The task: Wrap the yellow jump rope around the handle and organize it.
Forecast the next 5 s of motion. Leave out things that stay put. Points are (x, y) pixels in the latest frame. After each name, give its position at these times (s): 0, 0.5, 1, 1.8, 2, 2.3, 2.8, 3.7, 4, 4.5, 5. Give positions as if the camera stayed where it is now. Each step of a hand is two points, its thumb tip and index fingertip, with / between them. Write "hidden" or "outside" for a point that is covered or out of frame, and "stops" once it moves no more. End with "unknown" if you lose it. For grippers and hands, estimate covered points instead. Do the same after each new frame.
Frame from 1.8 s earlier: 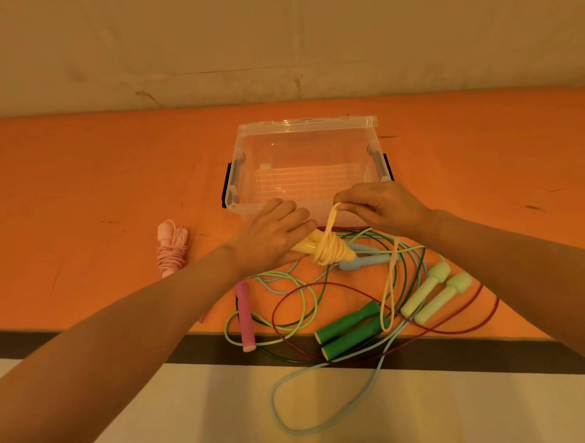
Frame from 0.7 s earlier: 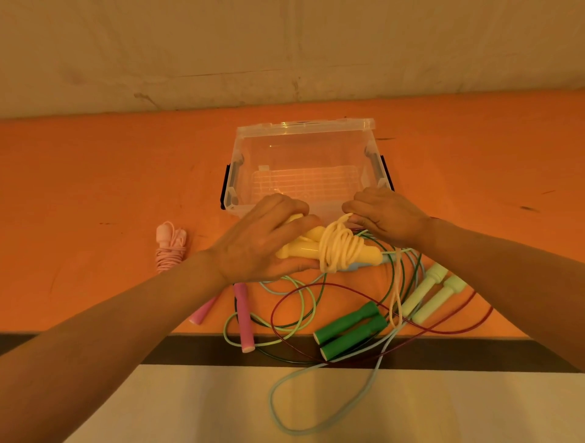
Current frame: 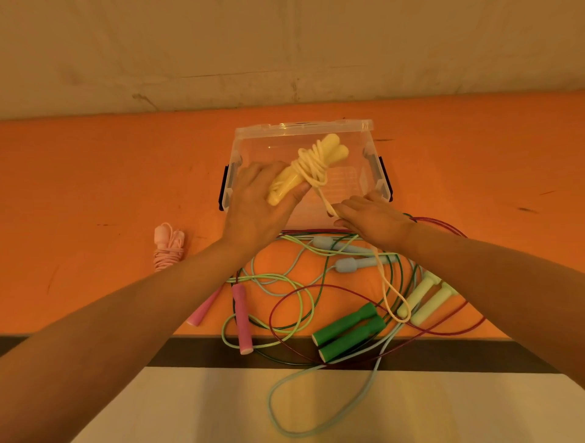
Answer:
yellow jump rope: (309, 168) (276, 147) (264, 167) (320, 238) (329, 247) (333, 248) (324, 245) (325, 242) (309, 210) (268, 154) (262, 171)
left hand: (304, 185)/(288, 169) (277, 158)/(260, 156) (262, 176)/(239, 166) (307, 246)/(297, 222) (313, 255)/(310, 228) (323, 267)/(317, 222) (311, 255)/(304, 217) (313, 254)/(307, 212) (302, 224)/(284, 194) (266, 168)/(255, 160) (268, 174)/(246, 176)
right hand: (338, 219)/(333, 210) (333, 216)/(329, 209) (331, 214)/(319, 206) (333, 201)/(327, 195) (335, 205)/(324, 197) (338, 203)/(324, 195) (344, 210)/(338, 200) (345, 206)/(348, 206) (345, 207)/(341, 196) (336, 207)/(324, 197) (322, 209)/(314, 202)

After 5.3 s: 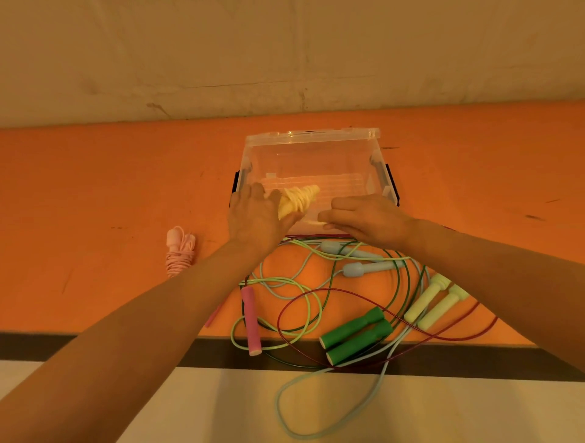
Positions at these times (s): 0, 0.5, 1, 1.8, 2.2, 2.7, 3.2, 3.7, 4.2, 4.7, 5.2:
yellow jump rope: (294, 200) (337, 241) (330, 259) (329, 257) (328, 248) (309, 201) (304, 191) (309, 204) (303, 205) (312, 221) (312, 228)
left hand: (299, 210)/(275, 195) (320, 251)/(313, 223) (315, 270)/(319, 235) (302, 268)/(312, 232) (304, 258)/(311, 223) (299, 224)/(292, 199) (298, 209)/(290, 206) (299, 223)/(291, 196) (304, 224)/(291, 196) (313, 225)/(306, 217) (329, 243)/(305, 229)
right hand: (327, 219)/(318, 212) (335, 213)/(332, 206) (328, 226)/(325, 224) (344, 224)/(336, 219) (360, 217)/(337, 204) (354, 217)/(339, 206) (342, 215)/(339, 213) (315, 224)/(313, 220) (310, 217)/(315, 212) stops

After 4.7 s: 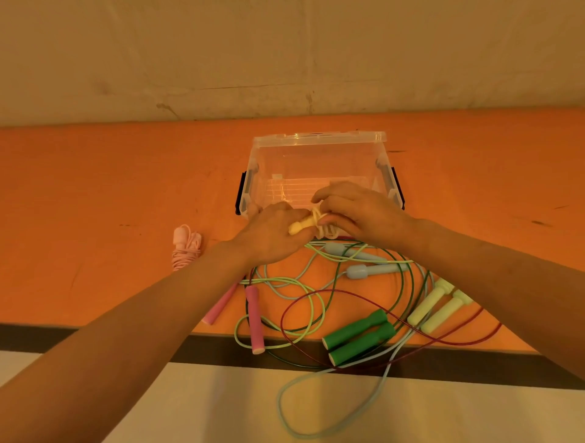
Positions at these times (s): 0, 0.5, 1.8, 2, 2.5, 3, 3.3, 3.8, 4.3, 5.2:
yellow jump rope: (317, 222) (318, 229) (324, 227) (327, 219) (327, 219) (332, 221) (330, 225) (327, 224) (324, 220) (321, 222)
left hand: (318, 226)/(311, 218) (334, 244)/(310, 229) (320, 239)/(318, 218) (325, 231)/(321, 212) (323, 214)/(324, 208) (325, 211)/(324, 210) (327, 208)/(321, 221) (316, 222)/(319, 230) (311, 213)/(308, 221) (311, 219)/(302, 214)
right hand: (319, 215)/(319, 211) (316, 216)/(318, 212) (319, 238)/(316, 211) (322, 227)/(321, 206) (325, 219)/(322, 203) (321, 224)/(322, 201) (318, 232)/(319, 207) (317, 229)/(315, 209) (313, 225)/(311, 208) (312, 230)/(308, 207)

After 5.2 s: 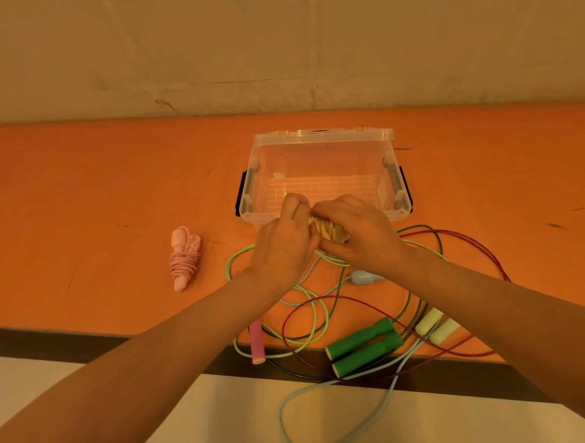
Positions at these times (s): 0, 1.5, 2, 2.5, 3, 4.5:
yellow jump rope: (325, 228) (312, 230) (317, 223) (314, 237) (316, 243) (324, 264)
left hand: (314, 226)/(305, 220) (293, 225)/(297, 221) (300, 227)/(309, 213) (302, 232)/(305, 224) (296, 235)/(296, 232) (307, 254)/(310, 250)
right hand: (316, 237)/(311, 211) (303, 239)/(300, 207) (313, 232)/(311, 205) (313, 245)/(309, 219) (311, 248)/(303, 224) (321, 273)/(324, 249)

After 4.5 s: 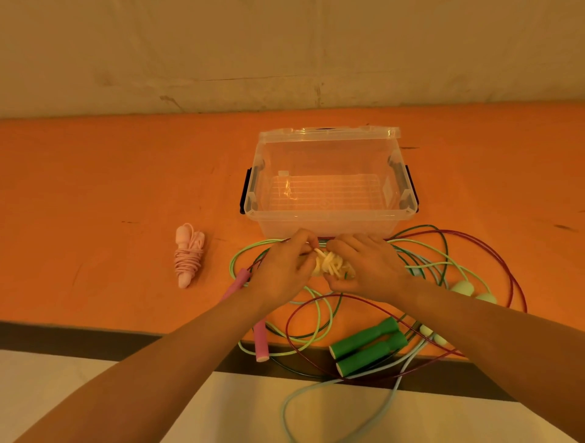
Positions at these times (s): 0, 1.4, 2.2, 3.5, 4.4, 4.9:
yellow jump rope: (329, 263) (317, 257) (276, 251) (131, 313) (131, 321) (140, 325)
left hand: (312, 253)/(316, 249) (307, 241)/(307, 239) (258, 261)/(242, 246) (182, 359)/(164, 298) (178, 357)/(161, 300) (174, 354)/(164, 302)
right hand: (326, 272)/(330, 247) (314, 267)/(321, 240) (282, 273)/(292, 242) (162, 321)/(188, 302) (172, 321)/(170, 298) (184, 325)/(169, 300)

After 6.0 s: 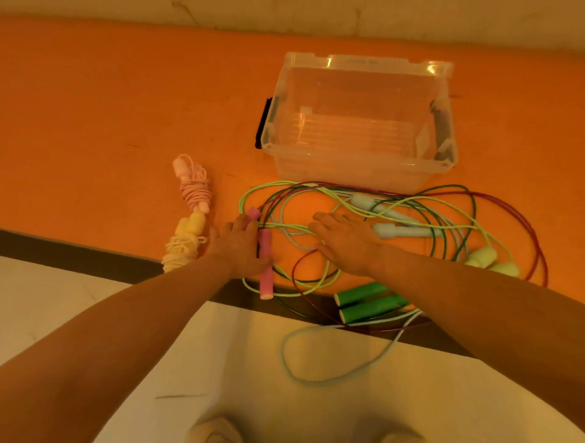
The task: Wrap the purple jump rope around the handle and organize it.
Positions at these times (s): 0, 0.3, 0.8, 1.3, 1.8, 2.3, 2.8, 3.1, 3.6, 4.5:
purple jump rope with pink-purple handles: (263, 254) (264, 253) (256, 230) (285, 230) (287, 226) (294, 217) (290, 234) (287, 252) (285, 222) (272, 156)
left hand: (277, 252)/(258, 215) (277, 258)/(252, 228) (260, 242)/(259, 203) (275, 260)/(289, 232) (280, 242)/(278, 207) (297, 223)/(291, 214) (297, 261)/(302, 241) (302, 268)/(300, 255) (300, 226)/(297, 217) (283, 146)/(274, 140)
right hand: (315, 242)/(306, 220) (337, 250)/(331, 236) (331, 253)/(322, 235) (326, 239)/(319, 188) (333, 212)/(341, 212) (337, 211)/(331, 201) (339, 208)/(332, 205) (326, 227)/(316, 222) (339, 192)/(336, 210) (326, 173)/(314, 188)

